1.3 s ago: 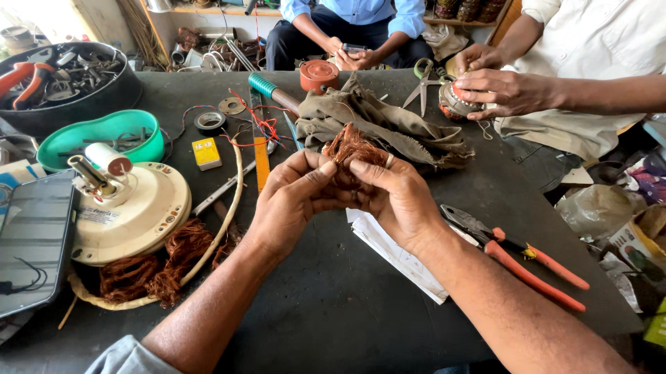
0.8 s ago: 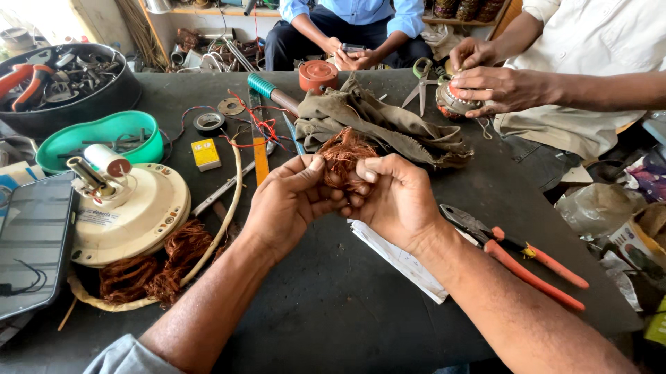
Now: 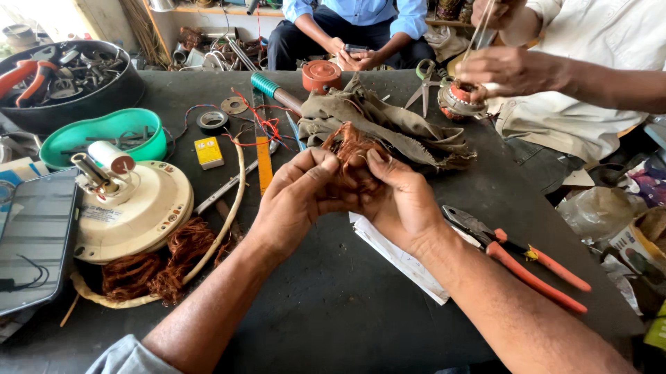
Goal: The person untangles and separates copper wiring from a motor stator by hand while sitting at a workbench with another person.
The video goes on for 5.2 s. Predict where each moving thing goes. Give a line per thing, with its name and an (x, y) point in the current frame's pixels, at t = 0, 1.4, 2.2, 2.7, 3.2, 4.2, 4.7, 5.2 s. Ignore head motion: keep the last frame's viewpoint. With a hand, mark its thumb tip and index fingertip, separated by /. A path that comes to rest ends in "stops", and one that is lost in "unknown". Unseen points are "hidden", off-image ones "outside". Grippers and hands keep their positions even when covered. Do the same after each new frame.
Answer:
left hand: (325, 160)/(336, 171) (321, 159)/(328, 172) (348, 186)/(344, 171) (352, 190)/(342, 169) (343, 176)/(340, 160) (335, 174)/(336, 159) stops
right hand: (376, 156)/(357, 164) (380, 171)/(375, 182) (369, 163)/(350, 166) (363, 170)/(350, 168) (383, 162)/(368, 170) (378, 168)/(368, 172) (365, 169)/(361, 171) (378, 169)/(362, 168)

